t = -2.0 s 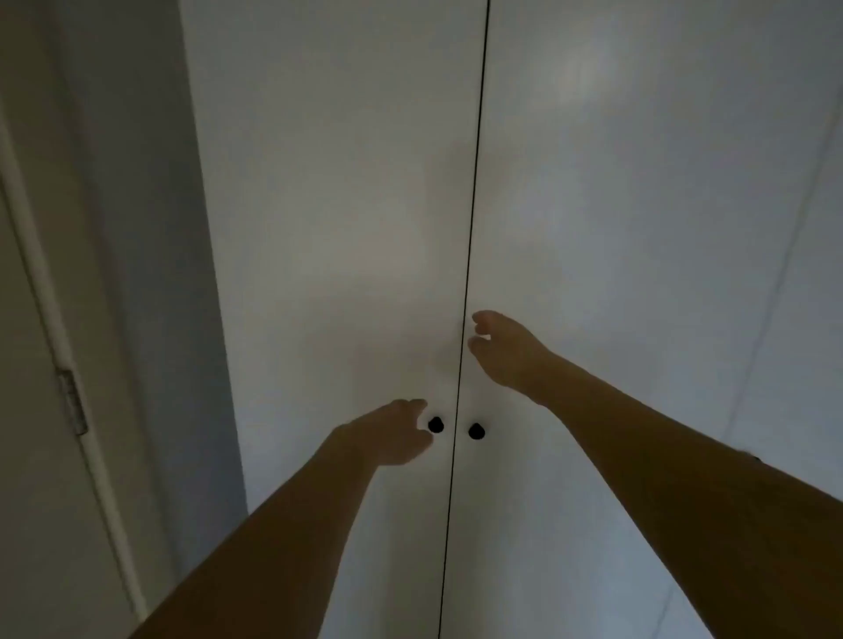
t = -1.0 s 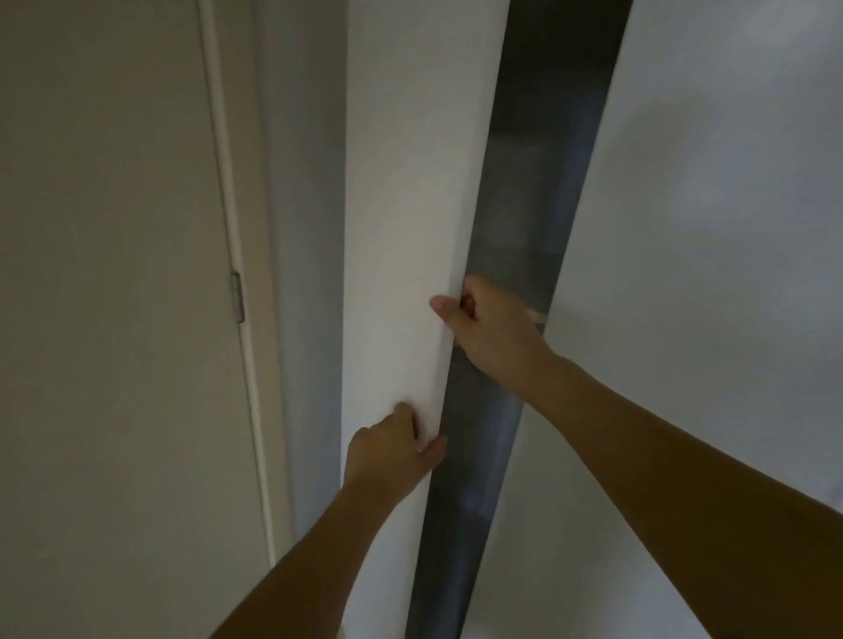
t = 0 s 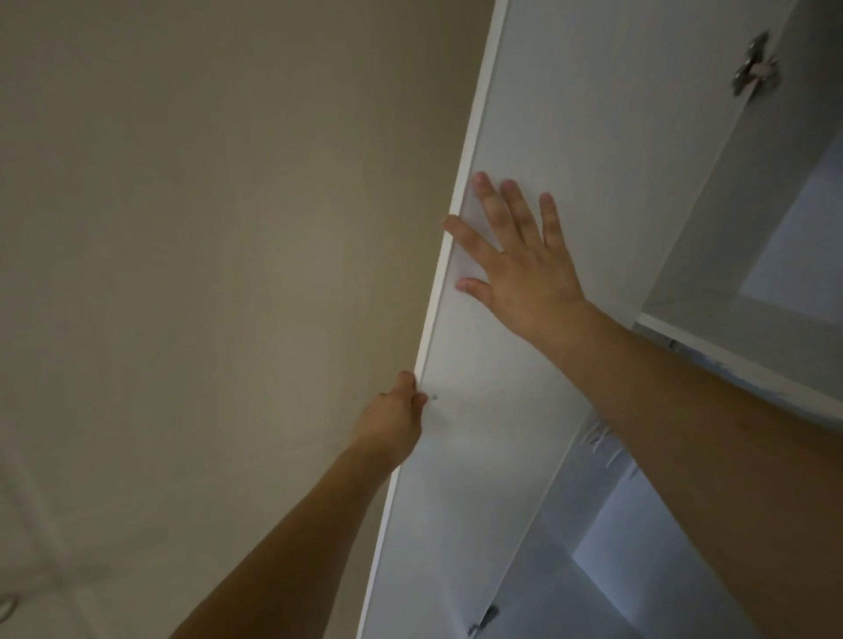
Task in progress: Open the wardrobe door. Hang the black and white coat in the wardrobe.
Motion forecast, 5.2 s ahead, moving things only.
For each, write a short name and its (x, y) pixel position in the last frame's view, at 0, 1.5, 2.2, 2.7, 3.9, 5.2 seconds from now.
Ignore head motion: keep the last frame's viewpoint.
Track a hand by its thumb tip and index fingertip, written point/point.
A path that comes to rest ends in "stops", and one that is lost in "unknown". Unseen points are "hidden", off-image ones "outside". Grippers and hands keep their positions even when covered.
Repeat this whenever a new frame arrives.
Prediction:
white wardrobe door: (514, 356) (621, 360) (621, 360) (621, 360) hidden hidden
left hand: (417, 395)/(411, 387) outside unknown
right hand: (462, 279)/(453, 208) outside unknown

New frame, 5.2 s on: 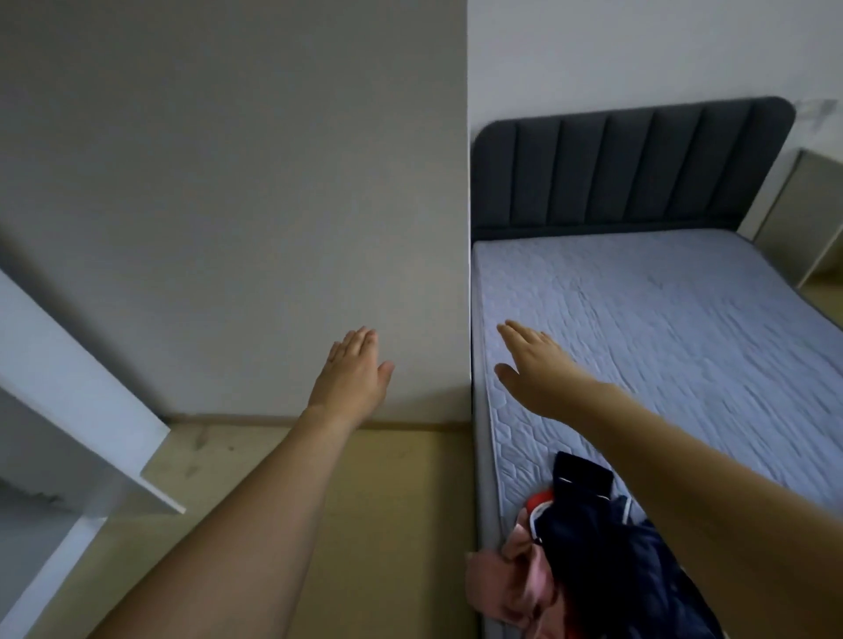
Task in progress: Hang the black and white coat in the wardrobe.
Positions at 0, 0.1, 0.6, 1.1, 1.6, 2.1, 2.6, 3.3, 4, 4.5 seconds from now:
left hand: (388, 355)/(369, 326) (423, 384)/(403, 354) (597, 428)/(565, 398) (809, 471)/(752, 439) outside outside outside outside unknown
right hand: (497, 358)/(500, 315) (540, 382)/(542, 340) (754, 436)/(740, 395) outside outside outside outside outside unknown

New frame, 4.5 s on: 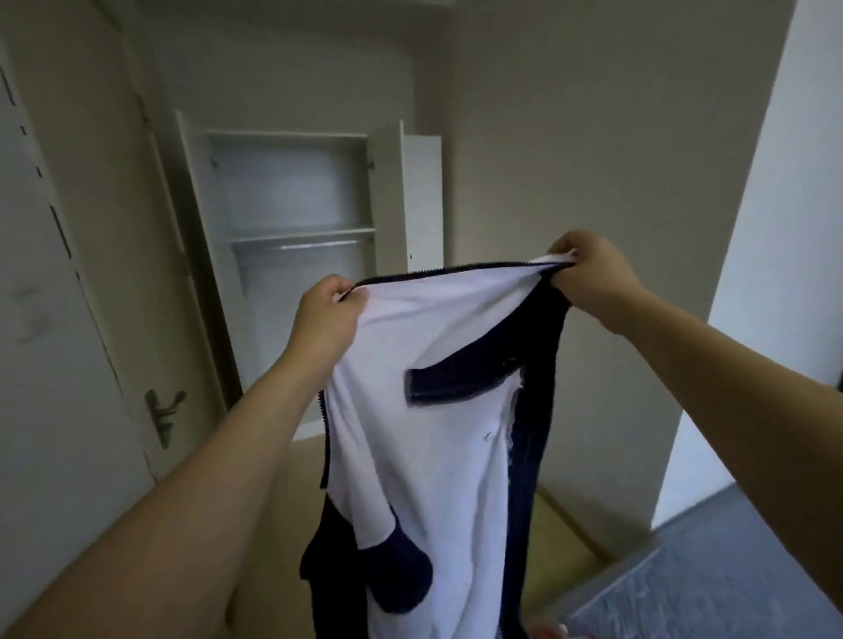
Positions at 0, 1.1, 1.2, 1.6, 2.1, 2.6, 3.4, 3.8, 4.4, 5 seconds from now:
black and white coat: (428, 455) (351, 319) (350, 310) (348, 306) (343, 288) (343, 295) (308, 297) (306, 300) (326, 296) (352, 290)
white wire hanger: hidden hidden hidden hidden hidden hidden hidden (261, 274) (290, 260) (318, 249)
left hand: (362, 291)/(364, 306) (348, 235)/(348, 236) (343, 236)/(339, 233) (311, 249)/(312, 256) (329, 250)/(327, 250) (316, 249)/(320, 250) (263, 268)/(256, 269) (255, 262)/(257, 267) (280, 251)/(280, 257) (307, 241)/(309, 245)
right hand: (565, 275)/(547, 266) (357, 265)/(346, 257) (368, 250)/(356, 248) (374, 242)/(367, 241) (341, 231)/(338, 233) (334, 254)/(339, 255) (307, 256)/(304, 251) (304, 255)/(301, 253) (327, 250)/(326, 250) (335, 245)/(335, 244)

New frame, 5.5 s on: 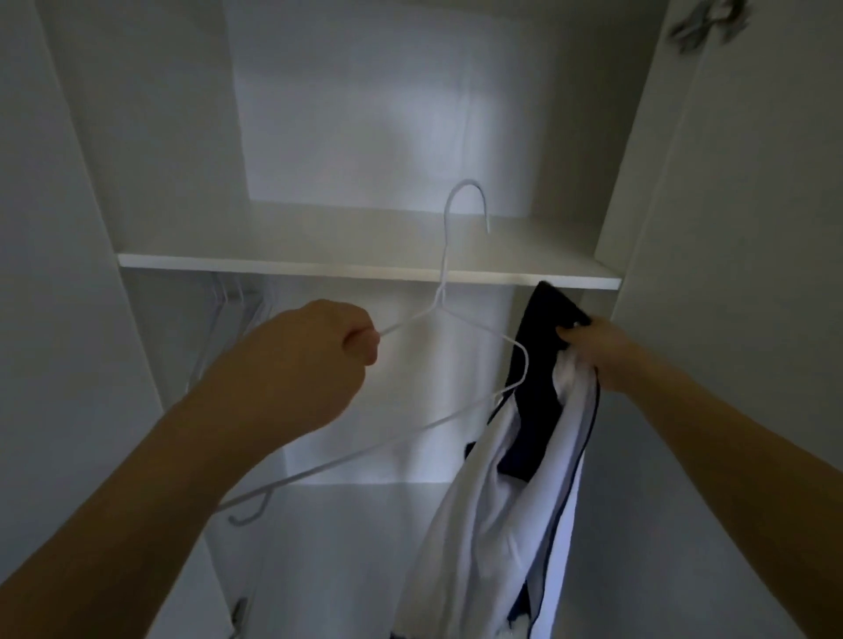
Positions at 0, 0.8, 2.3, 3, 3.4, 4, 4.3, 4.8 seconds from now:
black and white coat: (520, 474) (515, 465) (535, 424) (582, 412) (541, 446) (439, 394) (424, 397) (462, 398)
white wire hanger: (415, 369) (426, 387) (505, 335) (558, 265) (545, 339) (447, 284) (439, 279) (456, 256)
left hand: (363, 321)/(373, 354) (377, 334)/(382, 373) (450, 322)/(457, 334) (500, 430)/(489, 408) (383, 325)/(383, 335) (417, 219)/(395, 242) (412, 191)/(403, 215) (418, 208)/(424, 218)
right hand: (554, 329)/(550, 333) (553, 303)/(541, 309) (532, 305)/(539, 301) (604, 238)/(596, 229) (590, 317)/(581, 299) (497, 271)/(489, 249) (467, 290)/(448, 269) (462, 256)/(481, 273)

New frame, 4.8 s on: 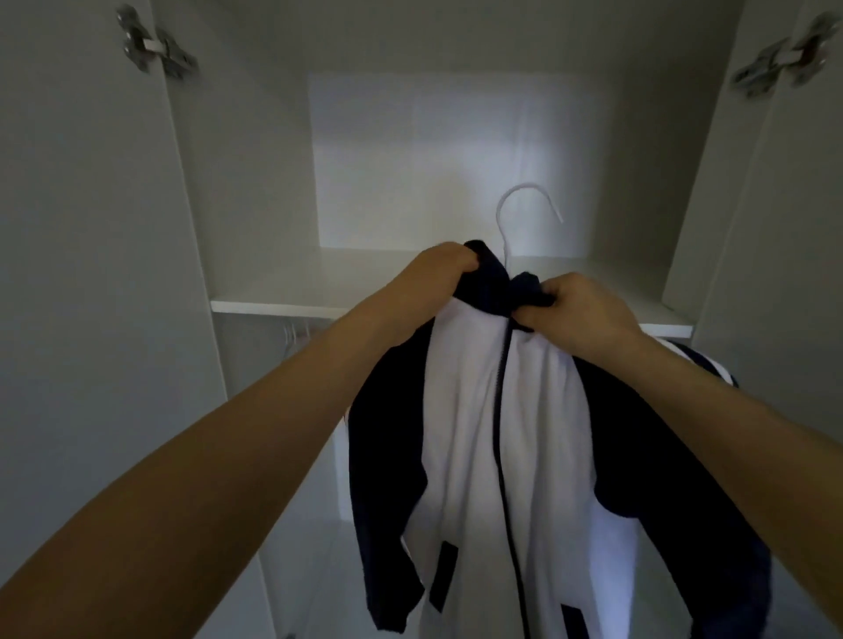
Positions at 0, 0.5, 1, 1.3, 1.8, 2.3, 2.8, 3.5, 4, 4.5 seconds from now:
black and white coat: (514, 455) (512, 444) (533, 470) (516, 496) (546, 528) (504, 565) (502, 546) (508, 533) (540, 534) (544, 551)
white wire hanger: (507, 310) (533, 293) (608, 338) (574, 374) (616, 373) (585, 434) (578, 435) (566, 435) (594, 436) (607, 464)
left hand: (470, 265)/(476, 274) (497, 449)/(483, 440) (454, 344)/(461, 346) (487, 334)/(489, 339) (462, 518)/(464, 502) (502, 442)/(512, 426) (493, 431)/(492, 408) (490, 417)/(489, 418) (463, 440)/(453, 457) (480, 501)/(483, 517)
right hand: (513, 310)/(533, 327) (534, 285)/(544, 304) (600, 364)/(557, 327) (520, 411)/(519, 403) (596, 371)/(580, 378) (522, 514)/(543, 405) (543, 443)/(538, 450) (509, 499)/(531, 416) (560, 455)/(565, 483) (576, 468)/(568, 481)

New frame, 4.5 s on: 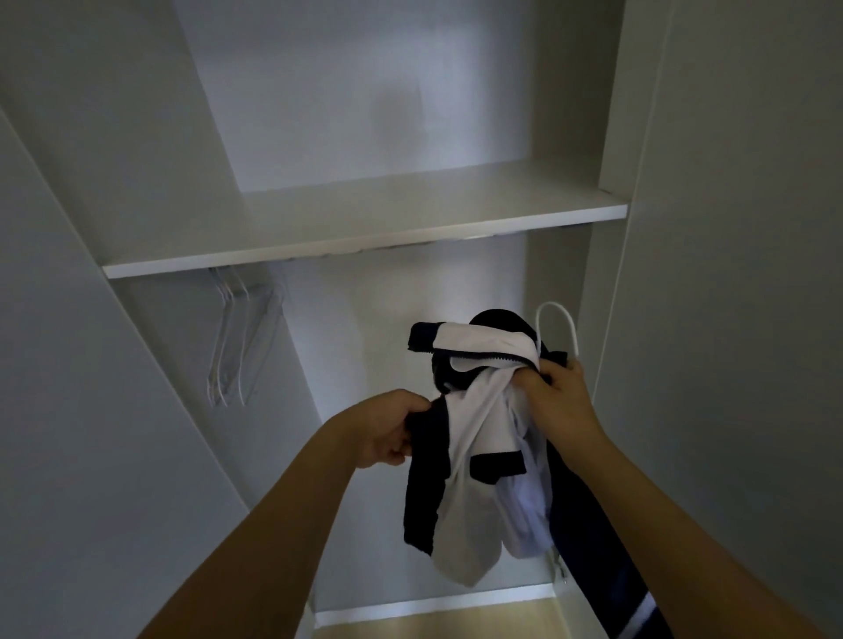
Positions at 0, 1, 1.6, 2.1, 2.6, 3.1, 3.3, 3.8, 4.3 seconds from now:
black and white coat: (494, 448) (487, 478) (494, 527) (473, 497) (483, 523) (497, 547) (502, 551) (512, 552) (519, 595)
white wire hanger: (547, 356) (538, 391) (564, 398) (518, 384) (529, 393) (529, 404) (534, 408) (561, 396) (553, 414)
left hand: (429, 415)/(433, 430) (442, 341)/(437, 373) (434, 378)/(445, 377) (447, 370)/(466, 373) (463, 392)/(469, 399) (486, 423)/(501, 430) (492, 430)/(506, 430) (458, 412)/(456, 404) (475, 446)/(469, 444)
right hand: (517, 365)/(511, 379) (504, 405)/(507, 423) (515, 423)/(520, 395) (463, 413)/(470, 400) (486, 421)/(486, 421) (506, 416)/(488, 425) (506, 428)/(499, 446) (534, 415)/(528, 425) (522, 455)/(525, 482)

